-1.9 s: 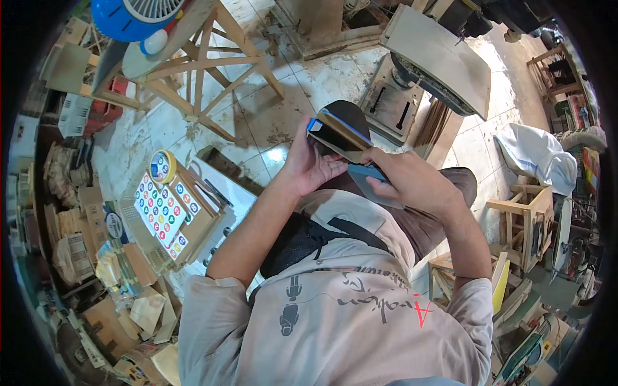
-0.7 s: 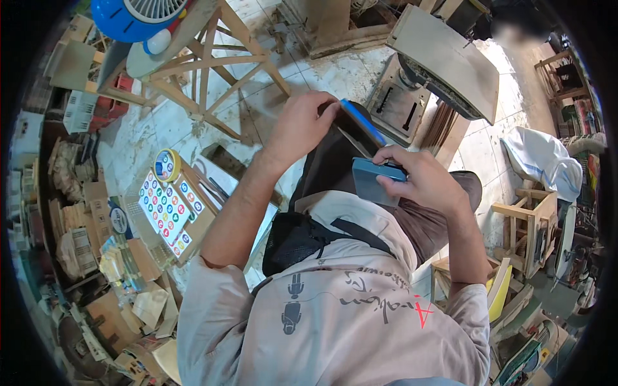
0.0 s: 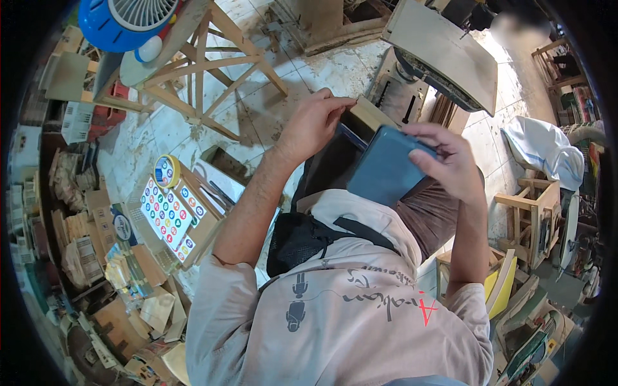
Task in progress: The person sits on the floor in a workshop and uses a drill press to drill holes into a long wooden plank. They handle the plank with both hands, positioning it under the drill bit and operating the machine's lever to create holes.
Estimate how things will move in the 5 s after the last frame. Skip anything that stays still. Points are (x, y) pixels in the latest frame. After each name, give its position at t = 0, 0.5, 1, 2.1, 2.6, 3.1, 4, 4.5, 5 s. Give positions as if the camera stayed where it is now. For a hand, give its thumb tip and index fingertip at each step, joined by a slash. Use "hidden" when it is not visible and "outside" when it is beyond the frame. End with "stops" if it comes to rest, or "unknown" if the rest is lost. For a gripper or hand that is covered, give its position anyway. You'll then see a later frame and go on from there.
blue cardboard packaging box: (361, 124) (355, 145) (359, 142) hidden (358, 129) (391, 138) (395, 145) (379, 149) (290, 187)
flat blue-grey case: (389, 166) (394, 110) (392, 115) (359, 118) (401, 129) (424, 143) (433, 151) hidden hidden
left hand: (341, 111)/(353, 101) (339, 108)/(344, 107) (348, 103)/(356, 103) (343, 101)/(350, 96) (364, 147)/(358, 86) (402, 169)/(397, 114) (410, 188)/(392, 116) (376, 191)/(351, 114) (281, 223)/(269, 199)
right hand: (411, 154)/(405, 126) (437, 123)/(448, 101) (416, 125)/(419, 101) (357, 137)/(369, 109) (392, 144)/(409, 119) (412, 153)/(432, 139) (417, 171)/(451, 140) (395, 177)/(404, 138) (331, 196)/(316, 161)

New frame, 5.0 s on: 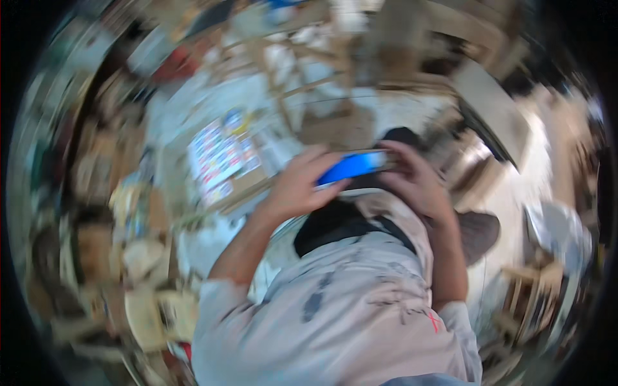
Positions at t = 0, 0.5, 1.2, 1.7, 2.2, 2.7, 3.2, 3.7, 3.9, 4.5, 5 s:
blue cardboard packaging box: (350, 167) (305, 187) (268, 205) (266, 211) (288, 203) stops
round-topped wooden stool: (304, 68) (304, 68) (304, 68) (304, 68) (304, 68) (301, 49) (300, 50) (325, 41) (325, 41) (293, 52) (297, 52)
left hand: (336, 187)/(335, 163) (286, 205)/(290, 178) (274, 233)/(281, 212) (296, 197)/(302, 187) (282, 64)/(276, 59) (277, 62)/(255, 54) (269, 64)/(256, 61) (387, 83)/(373, 70) (394, 47)/(379, 32) (267, 62)/(244, 68) (268, 61)/(258, 58)
right hand: (384, 180)/(382, 148) (400, 153)/(398, 147) (423, 169)/(418, 166) (425, 170)/(421, 169) (424, 172)/(420, 172) (435, 164)/(432, 164) (423, 176)/(420, 178) (490, 193)/(490, 188) (516, 196)/(519, 193) (498, 176)/(501, 178) (482, 173)/(486, 173)

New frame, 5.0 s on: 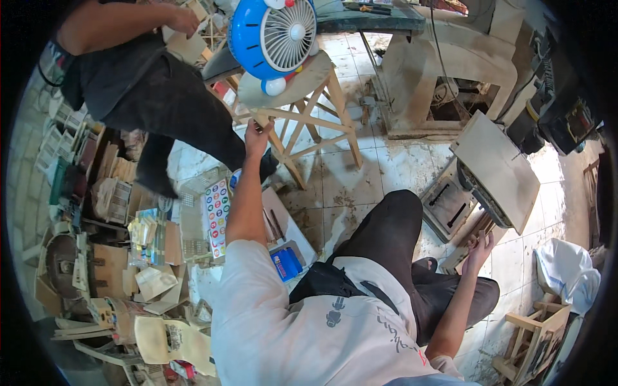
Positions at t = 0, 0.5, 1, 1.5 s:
round-topped wooden stool: (299, 114) (308, 116) (316, 124) (319, 130)
blue cartoon desk fan: (273, 32) (279, 29) (300, 32) (304, 37)
left hand: (273, 123)/(264, 118) (294, 134)/(279, 135) (305, 138)/(282, 139) (321, 139)/(290, 136)
right hand: (483, 233)/(489, 231) (476, 230)/(482, 228) (477, 236)/(484, 233) (492, 241)/(496, 243)

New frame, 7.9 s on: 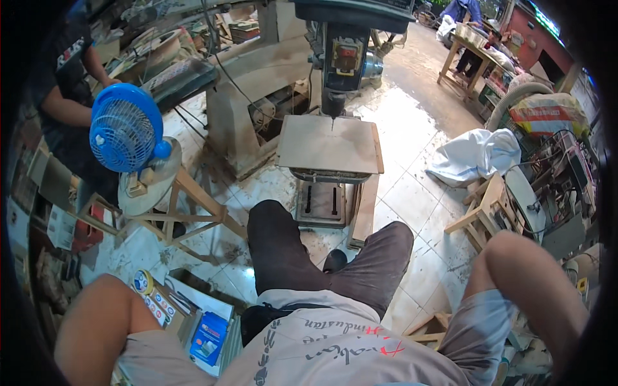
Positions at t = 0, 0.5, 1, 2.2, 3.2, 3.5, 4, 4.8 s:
thin wooden plank: (365, 207) (365, 207) (365, 207) (372, 195) (428, 250) (422, 284) (426, 279) (444, 261)

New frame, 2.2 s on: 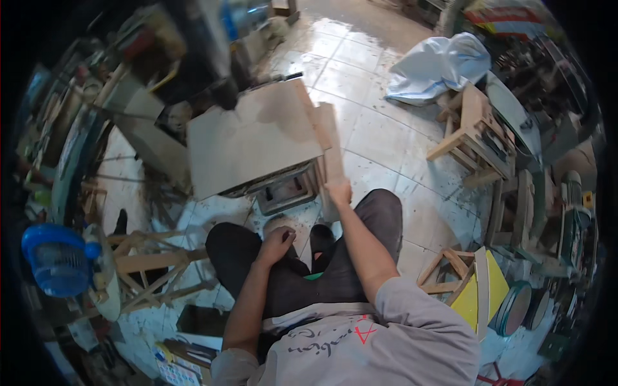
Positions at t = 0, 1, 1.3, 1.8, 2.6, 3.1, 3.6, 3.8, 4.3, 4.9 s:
thin wooden plank: (331, 154) (417, 200) (420, 230) (423, 220) (435, 192) stops
long wooden jig with edge strips: (482, 292) (482, 292) (482, 292) (482, 292) (482, 292) (482, 292) (477, 281) (493, 260) (387, 183) (306, 213)
left hand: (293, 235)/(292, 233) (292, 228)/(293, 228) (330, 273)/(332, 245) (338, 293)/(349, 255) (335, 294)/(348, 254) (341, 280)/(353, 244) (351, 274)/(358, 239) (357, 265)/(362, 237) (336, 201)/(359, 201) (292, 227)/(310, 233)
right hand: (324, 186)/(339, 179) (402, 219)/(413, 221) (397, 247)/(414, 250) (407, 248)/(406, 249) (427, 235)/(427, 235) (468, 261)/(490, 253) (471, 301)/(486, 288) (482, 281)/(500, 268) (404, 147)/(400, 147) (326, 192)/(338, 183)

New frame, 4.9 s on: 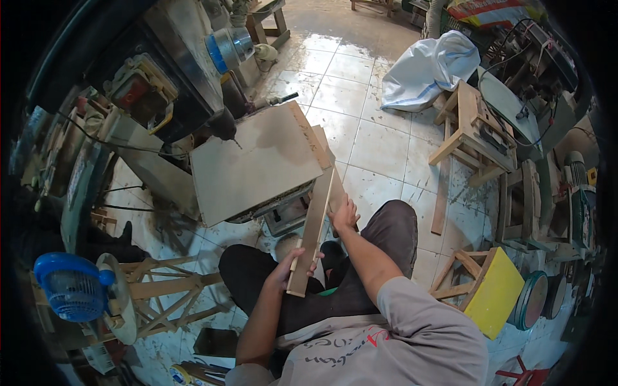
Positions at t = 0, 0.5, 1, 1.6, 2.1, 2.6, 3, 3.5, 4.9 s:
thin wooden plank: (330, 172) (366, 158) (438, 157) (460, 164) (464, 168) (254, 177) (225, 204) (214, 206) (202, 245)
long wooden jig with edge strips: (313, 232) (336, 239) (366, 237) (385, 201) (365, 178) (144, 259) (165, 237) (163, 253) (183, 296)
left hand: (300, 246)/(319, 251) (297, 276)/(333, 276) (295, 283)/(351, 280) (350, 281)/(303, 249) (352, 304)/(329, 254) (254, 341)/(287, 273) (277, 323)/(300, 267) (289, 335)/(314, 273) (202, 314)/(228, 268)
right hand: (332, 208)/(343, 198) (350, 186)/(346, 182) (442, 211)/(427, 194) (463, 239)/(439, 207) (456, 262)/(438, 219) (363, 322)/(369, 306) (339, 317)/(337, 300) (329, 317)/(324, 300) (319, 326)/(303, 312)

